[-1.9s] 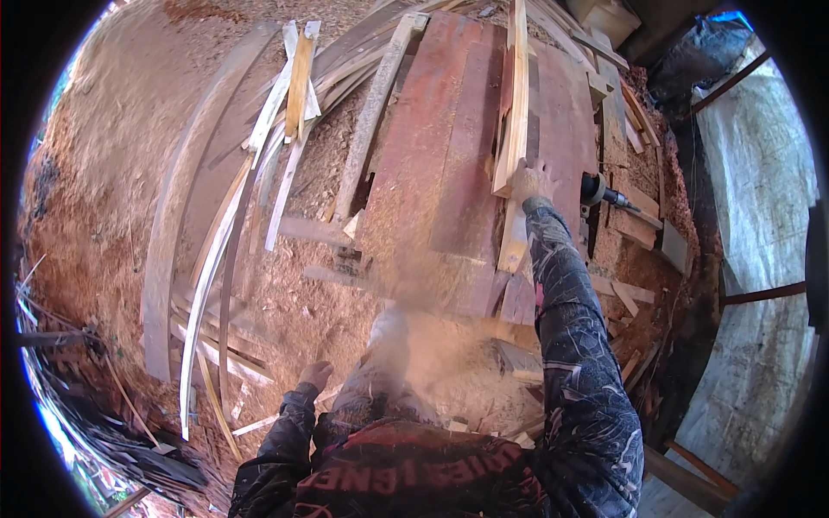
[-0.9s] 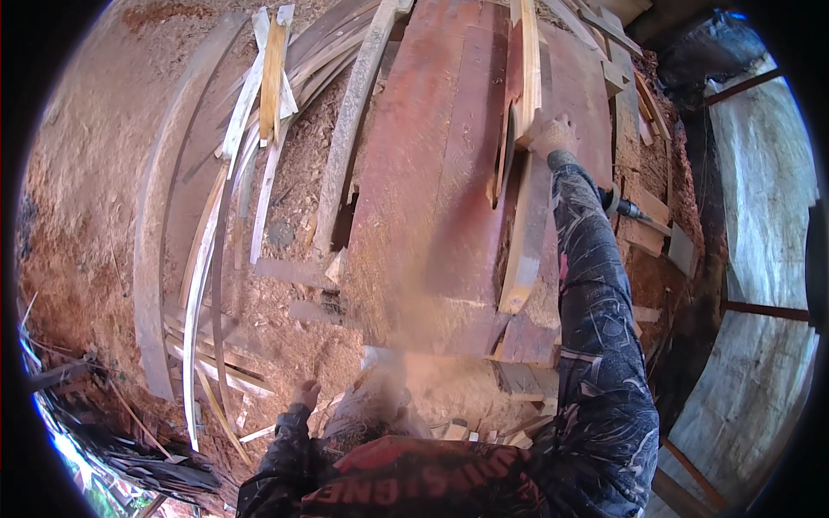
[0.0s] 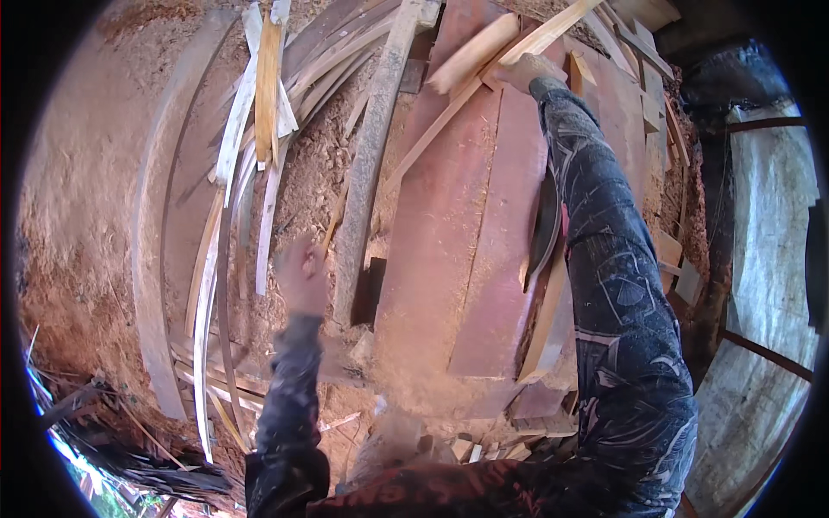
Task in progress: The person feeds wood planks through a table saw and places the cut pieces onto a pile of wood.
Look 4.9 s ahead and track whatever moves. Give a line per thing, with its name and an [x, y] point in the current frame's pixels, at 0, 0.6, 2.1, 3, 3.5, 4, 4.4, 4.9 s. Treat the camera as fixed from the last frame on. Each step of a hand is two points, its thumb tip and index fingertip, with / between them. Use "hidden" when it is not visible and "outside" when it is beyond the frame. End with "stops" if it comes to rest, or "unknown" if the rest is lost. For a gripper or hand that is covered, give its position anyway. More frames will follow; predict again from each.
pale wooden plank: [554, 28] [555, 30] [364, 473] outside outside [529, 502] stops
thin offcut with a wide reddish end: [456, 88] [304, 126] hidden hidden hidden hidden hidden hidden
left hand: [318, 252]/[309, 239] [272, 293]/[277, 296] [352, 509]/[355, 504] outside outside [525, 509]/[534, 506] outside/[370, 516] outside
right hand: [503, 74]/[522, 64] [504, 73]/[520, 68] outside outside outside outside [408, 497]/[407, 496] [441, 500]/[438, 496]

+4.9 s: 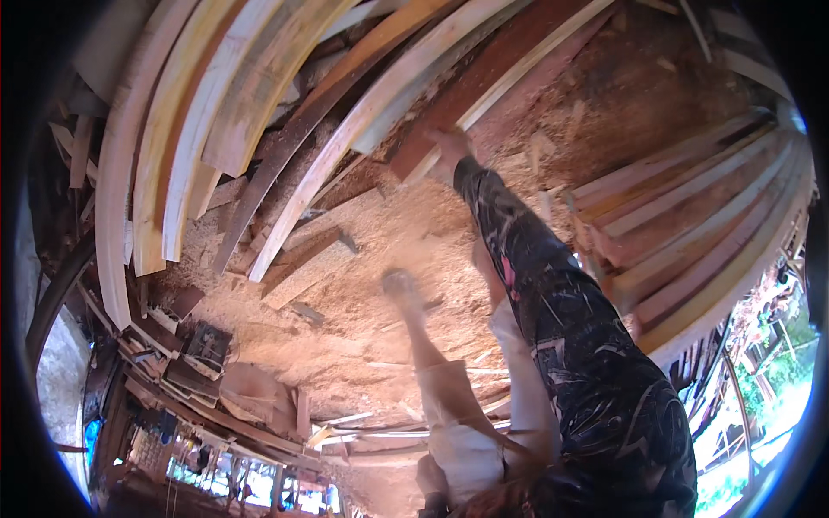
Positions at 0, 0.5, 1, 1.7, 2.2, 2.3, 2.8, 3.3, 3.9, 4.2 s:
yellow-brown wooden plank: [492, 78] [706, 129] outside outside [279, 498] [270, 484] [250, 453] [247, 449] [243, 457] [238, 459]
left hand: [432, 458]/[432, 457] [427, 429]/[427, 424] [358, 466]/[388, 433] outside [288, 484]/[277, 479] [281, 475]/[267, 471] [256, 455]/[248, 455] [240, 442]/[247, 435] [240, 435]/[244, 426] [236, 441]/[244, 434]
right hand: [427, 126]/[430, 127] [673, 184]/[676, 186] outside outside [230, 465]/[252, 456] [240, 450]/[260, 447] [270, 436]/[276, 432] [272, 433]/[277, 430] [267, 437]/[273, 433] [262, 429]/[265, 425]

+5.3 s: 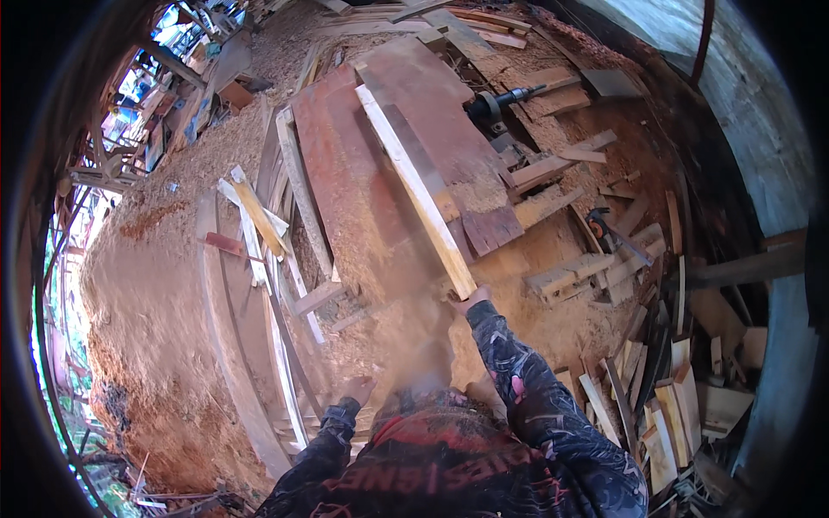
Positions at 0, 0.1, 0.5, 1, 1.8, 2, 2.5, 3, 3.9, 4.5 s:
yellow-brown wooden plank: [417, 188] [414, 183] [408, 166] [401, 176] [387, 146] [381, 138] [371, 121] [362, 107] [343, 79] [338, 68]
left hand: [375, 380]/[371, 380] [372, 381]/[368, 379] [369, 365]/[368, 368] [413, 426]/[411, 428] [404, 409]/[402, 408] [401, 424]/[402, 426] [398, 416]/[398, 417] [400, 408]/[403, 410] [369, 256]/[347, 236] [377, 254]/[354, 238]
right hand: [475, 284]/[461, 280] [475, 275]/[461, 271] [474, 261]/[462, 266] [466, 266]/[452, 229] [450, 227]/[442, 209] [441, 213]/[430, 196] [429, 183]/[419, 170] [417, 163]/[405, 149] [390, 113]/[376, 95] [367, 91]/[373, 78]

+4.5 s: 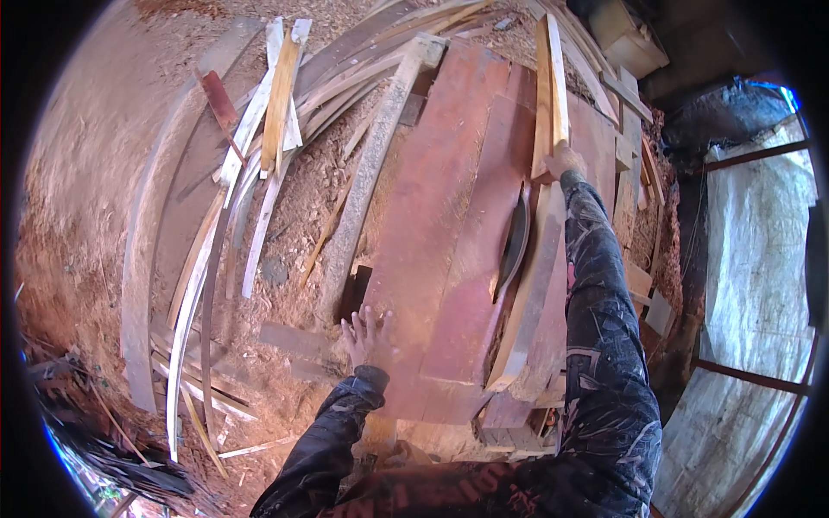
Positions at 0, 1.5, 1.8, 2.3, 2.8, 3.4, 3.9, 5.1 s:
yellow-brown wooden plank: [551, 91] [497, 496] outside [452, 466] [433, 429] [444, 424] [461, 392] [516, 349]
left hand: [397, 348]/[388, 312] [487, 511]/[499, 474] outside [432, 479]/[458, 477] [447, 428]/[432, 410] [458, 404]/[448, 389] [473, 379]/[449, 361] [321, 451]/[313, 443]
right hand: [545, 153]/[562, 146] outside outside outside [410, 501]/[403, 494] [420, 496]/[413, 488] [429, 470]/[425, 463] [457, 433]/[479, 414]

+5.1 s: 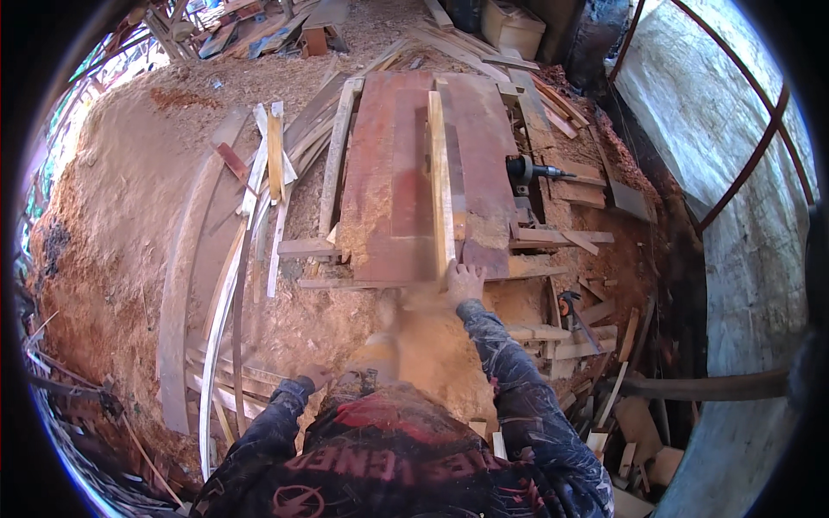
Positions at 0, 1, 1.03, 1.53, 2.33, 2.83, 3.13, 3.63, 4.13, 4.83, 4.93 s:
yellow-brown wooden plank: [440, 179] [437, 136] [436, 135] [436, 108] [439, 80] [426, 76] [414, 179] [365, 382] [375, 490] outside outside
left hand: [333, 374]/[328, 373] [322, 354]/[319, 356] [322, 353]/[319, 354] [322, 316]/[319, 320] [316, 343]/[319, 347] [334, 211]/[338, 211] [362, 165]/[368, 179] [363, 338]/[369, 342] outside/[403, 515] outside [557, 504]/[549, 501]
right hand: [445, 292]/[454, 263] [441, 205]/[451, 182] [441, 202]/[451, 179] [438, 158]/[448, 135] [438, 102]/[446, 99] [420, 63]/[431, 66] [438, 183]/[439, 166] outside outside outside outside

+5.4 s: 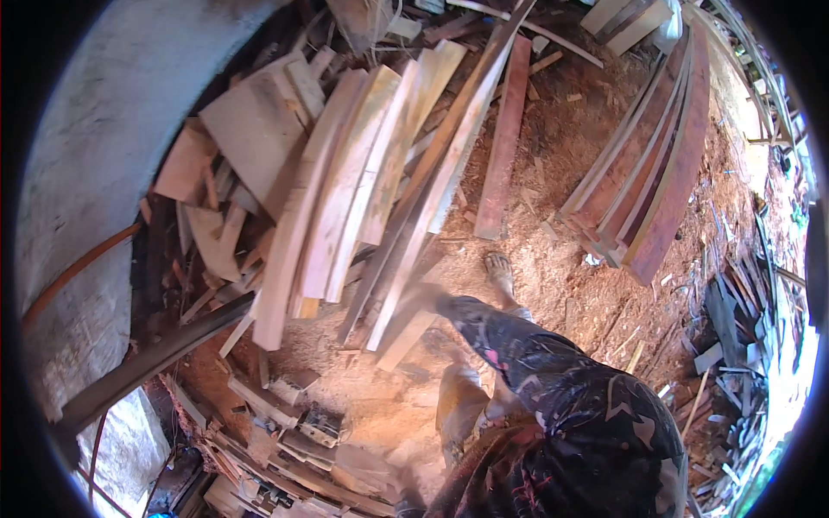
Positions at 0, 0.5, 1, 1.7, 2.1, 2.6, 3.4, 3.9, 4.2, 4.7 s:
pinkish-red wooden plank: [505, 136] [501, 173] [524, 150] [601, 113] [550, 377] outside outside [379, 469] [379, 472] [377, 484]
left hand: [409, 462]/[406, 459] [497, 425]/[486, 426] [492, 412]/[484, 413] [464, 414]/[464, 411] [481, 445]/[488, 422] outside outside [374, 500]/[364, 496] [381, 493]/[373, 487] [362, 504]/[365, 500]
right hand: [408, 303]/[413, 281] [479, 214]/[511, 207] [512, 214]/[529, 199] [622, 139]/[617, 130] [647, 504]/[609, 488] outside [277, 516]/[280, 500] [376, 436]/[382, 430] [415, 439]/[419, 438] [421, 443]/[424, 443]

